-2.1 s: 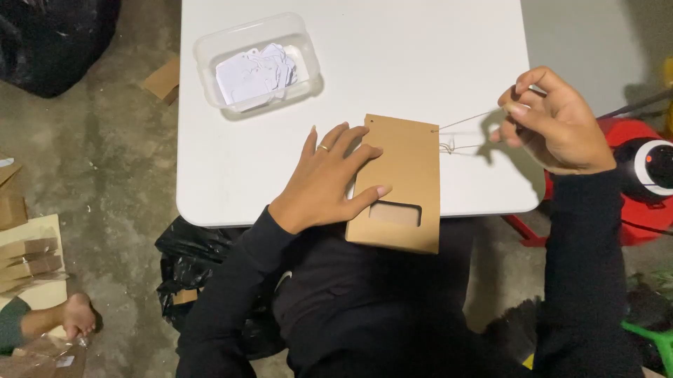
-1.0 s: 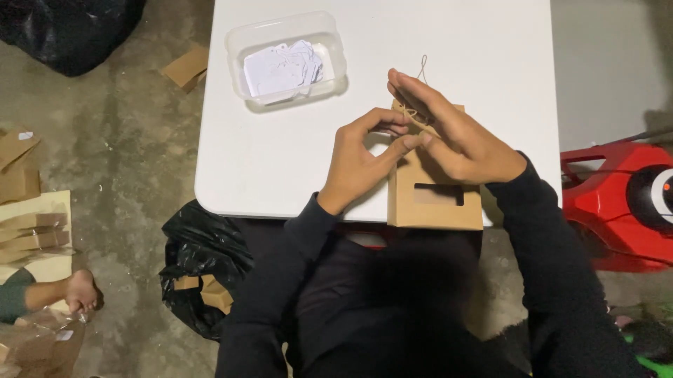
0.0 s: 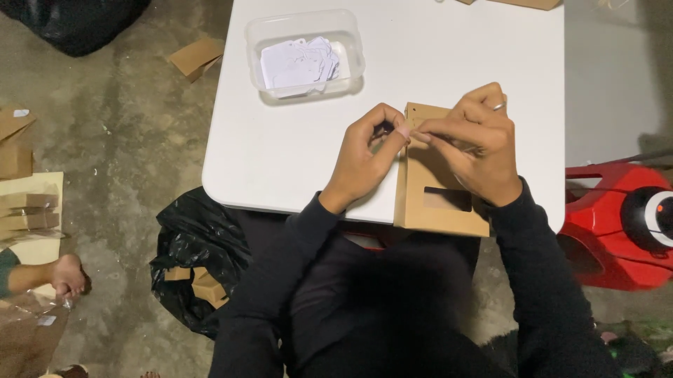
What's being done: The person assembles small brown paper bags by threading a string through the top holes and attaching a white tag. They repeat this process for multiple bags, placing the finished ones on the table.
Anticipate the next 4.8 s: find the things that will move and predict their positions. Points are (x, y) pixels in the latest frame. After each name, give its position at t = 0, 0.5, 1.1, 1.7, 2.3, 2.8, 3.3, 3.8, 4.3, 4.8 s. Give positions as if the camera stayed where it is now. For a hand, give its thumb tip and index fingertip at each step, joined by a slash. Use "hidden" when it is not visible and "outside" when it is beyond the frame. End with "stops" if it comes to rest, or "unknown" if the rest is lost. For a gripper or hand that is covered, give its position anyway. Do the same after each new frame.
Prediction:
twine string: (413, 132) (445, 146) (441, 144) (435, 145) (431, 142) (443, 125) (468, 121) (464, 119) (464, 122) (458, 118)
white paper tag: hidden hidden hidden hidden (306, 71) (386, 76) (430, 125) (435, 132) (438, 131) (445, 110)
left hand: (406, 128)/(406, 133) (303, 51)/(305, 48) (289, 68)/(295, 79) (309, 61)/(316, 60) (315, 61)/(310, 64) (395, 76)/(391, 72) (443, 128)/(436, 128) (447, 133)/(440, 135) (450, 135)/(443, 134) (450, 108)/(461, 115)
right hand: (418, 131)/(417, 132) (442, 127)/(441, 132) (441, 133)/(442, 138) (434, 131)/(433, 134) (430, 130)/(429, 134) (441, 114)/(444, 119) (473, 111)/(478, 117) (472, 109)/(475, 113) (468, 112)/(472, 117) (458, 116)/(466, 115)

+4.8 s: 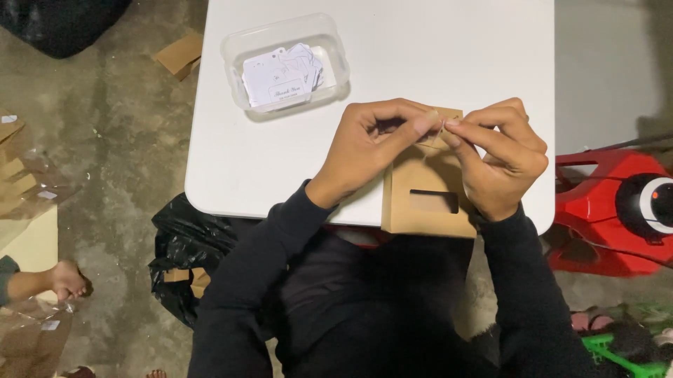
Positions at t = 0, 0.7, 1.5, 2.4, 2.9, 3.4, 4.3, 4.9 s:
twine string: (442, 128) (470, 101) (432, 118) (434, 110) (426, 123) (418, 131) (401, 108) (390, 104)
white paper tag: (426, 123) (450, 121) (449, 138) hidden hidden hidden hidden hidden
left hand: (431, 121)/(443, 127) (453, 124)/(443, 113) (449, 88)/(428, 85) (414, 93)/(406, 87) (417, 103)/(410, 104) (386, 125)/(389, 119) (391, 118)/(391, 116) (372, 108)/(380, 107)
right hand: (443, 124)/(451, 124) (497, 173)/(481, 125) (452, 140)/(443, 141) (417, 120)/(418, 74) (417, 94)/(413, 100) (414, 95)/(418, 103) (409, 107)/(411, 111) (386, 130)/(397, 96)

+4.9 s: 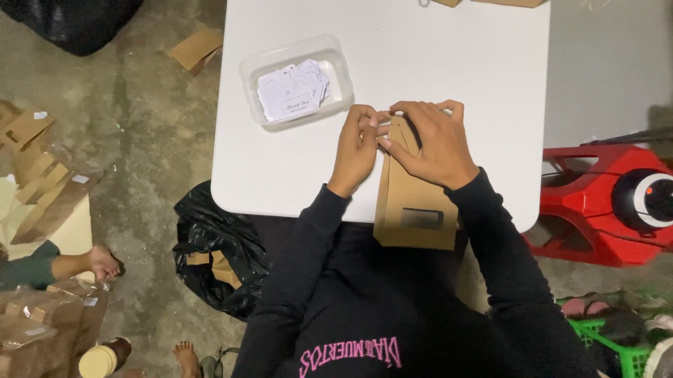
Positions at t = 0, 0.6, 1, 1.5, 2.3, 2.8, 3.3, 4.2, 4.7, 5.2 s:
brown paper bag with window: (414, 187) (427, 197) (446, 188) (438, 186) (433, 193) stops
twine string: (386, 116) (399, 108) (381, 110) (372, 127) (373, 140) (378, 141) (383, 136) (381, 134) (385, 143) (387, 144)
left hand: (370, 120)/(377, 118) (385, 121)/(390, 116) (363, 119)/(371, 116) (357, 134)/(363, 130) (366, 135)/(373, 130) (371, 143)/(378, 143) (374, 150)/(378, 150) (388, 137)/(384, 134) (389, 144)/(382, 138) (390, 146)/(383, 137)
right hand: (380, 142)/(390, 111) (407, 151)/(410, 115) (421, 134)/(397, 114) (387, 144)/(381, 136) (377, 148)/(369, 139) (380, 152)/(381, 152) (385, 140)/(382, 142) (387, 136)/(384, 136) (388, 149)/(383, 147) (388, 147)/(385, 142)

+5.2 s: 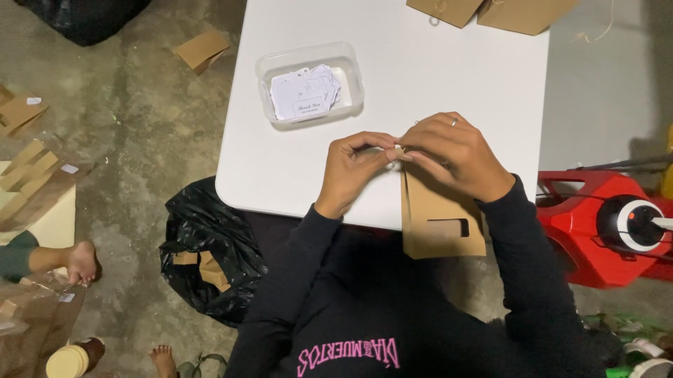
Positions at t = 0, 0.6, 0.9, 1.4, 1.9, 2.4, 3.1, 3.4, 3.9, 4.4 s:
brown paper bag with window: (441, 201) (441, 201) (442, 203) (434, 206) (422, 206) (427, 208) (416, 182) (415, 176) stops
twine string: (400, 150) (413, 133) (413, 157) (418, 121) (416, 124) (410, 117) (426, 71) (426, 73) (429, 86) (424, 83)
white paper tag: hidden hidden hidden (425, 151) (428, 146) (434, 140) (442, 132) stops
left hand: (403, 152)/(396, 143) (412, 154)/(405, 132) (410, 144)/(415, 120) (399, 124)/(410, 137) (413, 122)/(421, 124) (397, 106)/(406, 122) (416, 66)/(422, 74) (417, 79)/(434, 58) (422, 87)/(427, 81) (416, 83)/(417, 80)
right hand: (401, 152)/(398, 147) (409, 145)/(414, 149) (409, 137)/(415, 142) (440, 101)/(447, 106) (420, 117)/(423, 125) (427, 103)/(424, 113) (436, 53)/(438, 66) (440, 62)/(439, 72) (434, 69)/(433, 79) (421, 88)/(432, 64)

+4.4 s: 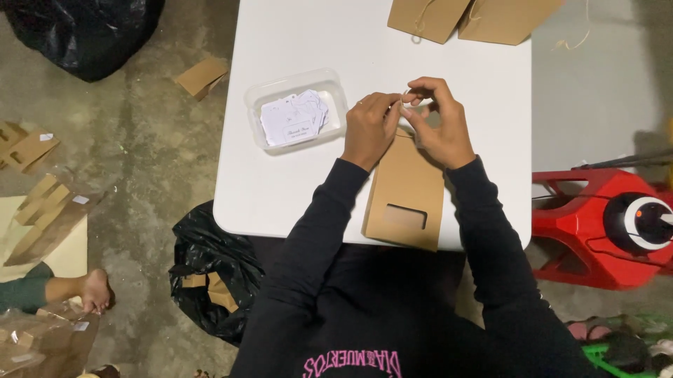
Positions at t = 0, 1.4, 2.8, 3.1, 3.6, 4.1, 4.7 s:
brown paper bag with window: (406, 190) (406, 190) (406, 190) (408, 192) (406, 200) (399, 204) (400, 198)
twine string: (406, 102) (417, 106) (411, 116) (407, 91) (412, 108) (412, 119) (407, 117)
white paper tag: (426, 143) (426, 143) (426, 143) (429, 148) (433, 155) (425, 165) (421, 156)
left hand: (398, 102)/(399, 99) (413, 103)/(419, 106) (403, 103)/(405, 82) (397, 95)/(398, 83) (417, 147)/(406, 94) (413, 145)/(413, 102) (405, 131)/(401, 88)
right hand: (402, 107)/(411, 85) (423, 100)/(425, 103) (418, 117)/(430, 142) (412, 142)/(418, 129) (428, 142)/(429, 139) (420, 153)/(422, 140) (424, 142)/(419, 126)

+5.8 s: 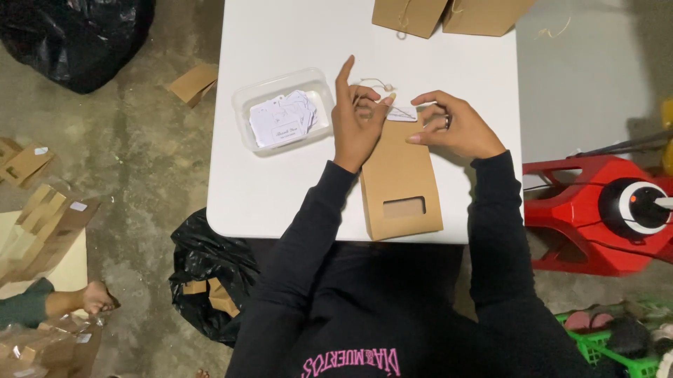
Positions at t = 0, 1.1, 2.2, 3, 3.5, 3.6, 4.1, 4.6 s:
brown paper bag with window: (401, 176) (418, 162) (444, 172) (424, 167) (424, 167) (424, 167) (419, 163) (425, 164)
twine string: (387, 99) (353, 101) (387, 104) (416, 116) (401, 116) (391, 117) (375, 129) (434, 107)
white paper tag: (402, 114) (458, 130) hidden hidden hidden hidden hidden hidden
left hand: (390, 98)/(351, 58) (402, 108)/(342, 63) (441, 155)/(428, 136) (409, 105)/(413, 104) (379, 109)/(392, 115) (369, 109)/(383, 112) (348, 110)/(340, 99) (424, 151)/(398, 126)
right hand: (410, 141)/(413, 109) (457, 124)/(436, 113) (454, 86)/(448, 58) (428, 93)/(438, 100) (443, 110)/(427, 64) (428, 193)/(408, 86) (448, 138)/(433, 115) (474, 90)/(467, 82)

